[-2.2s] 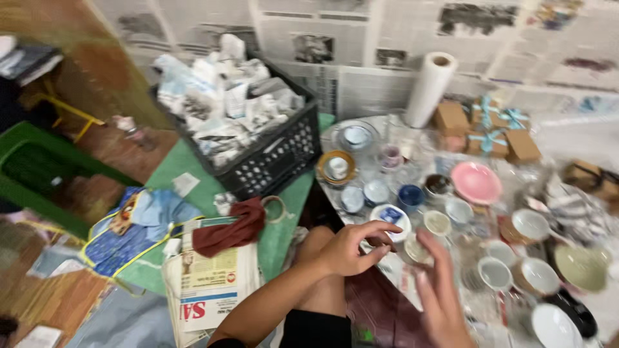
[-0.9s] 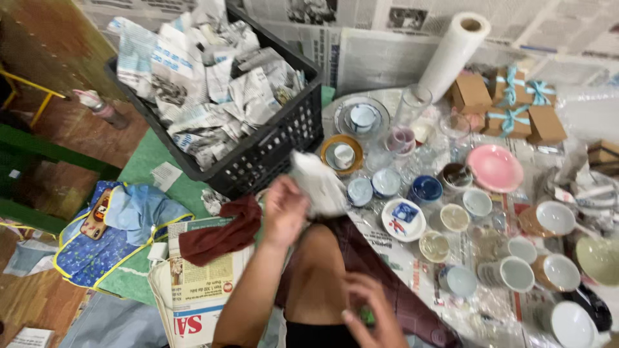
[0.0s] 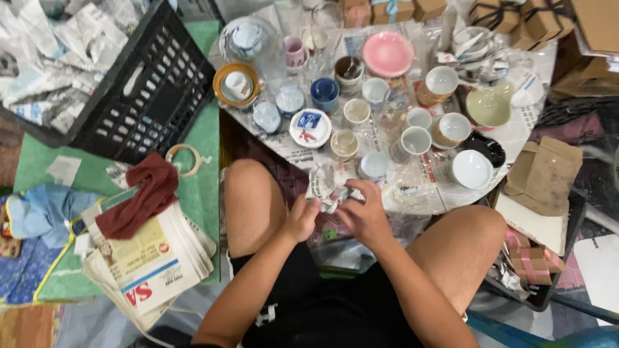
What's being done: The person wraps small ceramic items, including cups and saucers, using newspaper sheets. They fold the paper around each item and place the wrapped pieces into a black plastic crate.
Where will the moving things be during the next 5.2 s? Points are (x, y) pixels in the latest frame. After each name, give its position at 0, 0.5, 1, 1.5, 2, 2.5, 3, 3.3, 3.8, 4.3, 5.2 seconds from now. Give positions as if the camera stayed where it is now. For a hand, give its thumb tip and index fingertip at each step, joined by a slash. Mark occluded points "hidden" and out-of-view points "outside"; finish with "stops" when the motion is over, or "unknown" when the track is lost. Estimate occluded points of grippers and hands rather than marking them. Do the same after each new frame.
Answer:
crumpled newspaper sheet with blue print: (331, 188) (333, 184) (334, 185) (342, 187) (344, 172) (337, 177) (334, 155) (354, 175) (350, 176) (344, 187) (290, 205)
left hand: (323, 203)/(332, 199) (332, 202)/(334, 197) (320, 188)/(316, 193) (328, 198)/(328, 199) (300, 175)/(306, 176) (320, 188)/(320, 176) (319, 184)/(317, 179) (328, 192)/(327, 186) (329, 186)/(323, 159) (317, 173)/(321, 160) (251, 223)/(250, 212)
right hand: (339, 211)/(343, 203) (349, 193)/(349, 181) (347, 193)/(360, 200) (350, 192)/(360, 200) (381, 180)/(372, 187) (371, 181)/(361, 189) (365, 184)/(362, 170) (354, 192)/(357, 179) (358, 198)/(360, 200) (373, 197)/(371, 186) (339, 197)/(341, 187)

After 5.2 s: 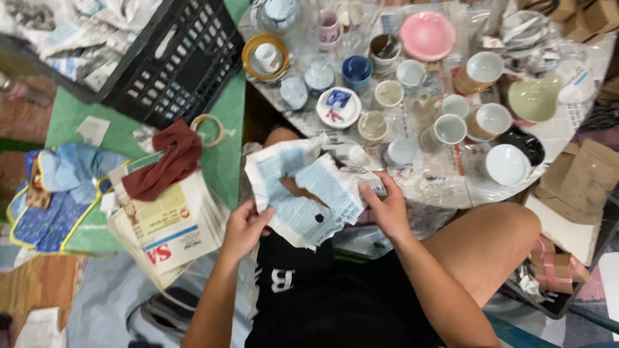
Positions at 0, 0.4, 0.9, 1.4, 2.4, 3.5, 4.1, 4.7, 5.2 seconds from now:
crumpled newspaper sheet with blue print: (309, 191) (315, 208) (308, 184) (298, 167) (279, 200) (281, 210) (285, 222) (293, 199) (306, 208)
orange-brown cup with white interior: (489, 121) (489, 121) (489, 121) (481, 114) (298, 194) (297, 196) (293, 204) (294, 208) (295, 210)
left hand: (270, 207)/(268, 196) (307, 224)/(314, 203) (314, 214)/(318, 188) (316, 205)/(317, 178) (297, 248)/(303, 233) (250, 215)/(217, 196) (257, 221)/(230, 196) (280, 232)/(277, 212) (290, 228)/(283, 210)
right hand: (361, 188)/(363, 177) (339, 199)/(342, 181) (493, 145)/(497, 132) (472, 130)/(475, 123) (303, 220)/(298, 208) (301, 224)/(287, 209) (303, 229)/(288, 215) (302, 234)/(290, 223) (335, 208)/(333, 205)

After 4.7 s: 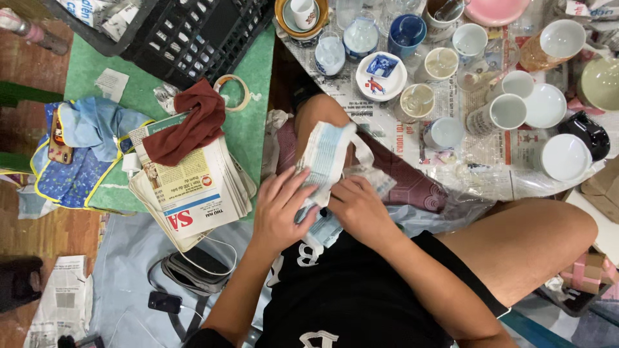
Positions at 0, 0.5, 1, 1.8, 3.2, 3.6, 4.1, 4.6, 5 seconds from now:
crumpled newspaper sheet with blue print: (329, 174) (339, 184) (326, 176) (324, 192) (319, 178) (320, 180) (348, 167) (511, 159) (589, 112)
left hand: (312, 208)/(311, 187) (322, 204)/(317, 185) (322, 206)/(316, 187) (329, 164)/(338, 154) (313, 192)/(312, 183) (316, 202)/(315, 194) (333, 189)/(347, 178) (471, 173)/(503, 163) (544, 179)/(608, 164)
right hand: (333, 211)/(322, 198) (368, 187)/(366, 183) (326, 212)/(329, 185) (340, 213)/(330, 203) (327, 202)/(325, 170) (327, 213)/(323, 183) (351, 196)/(354, 181) (484, 183)/(502, 171) (564, 140)/(589, 130)

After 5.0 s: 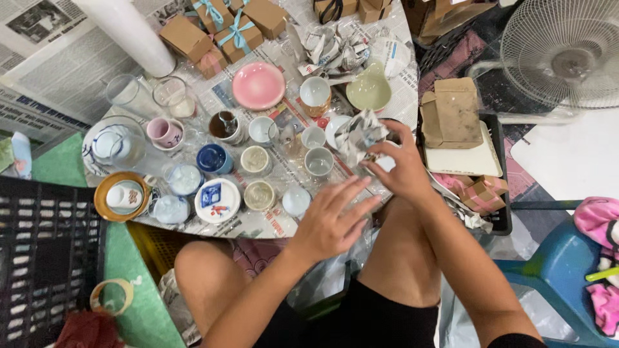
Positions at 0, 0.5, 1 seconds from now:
crumpled newspaper sheet with blue print: (361, 138) (367, 24) (358, 24)
left hand: (362, 219)/(378, 195) (380, 199)/(392, 161) (368, 172)/(375, 133)
right hand: (365, 164)/(370, 150) (364, 47)/(376, 36) (359, 48)/(363, 34)

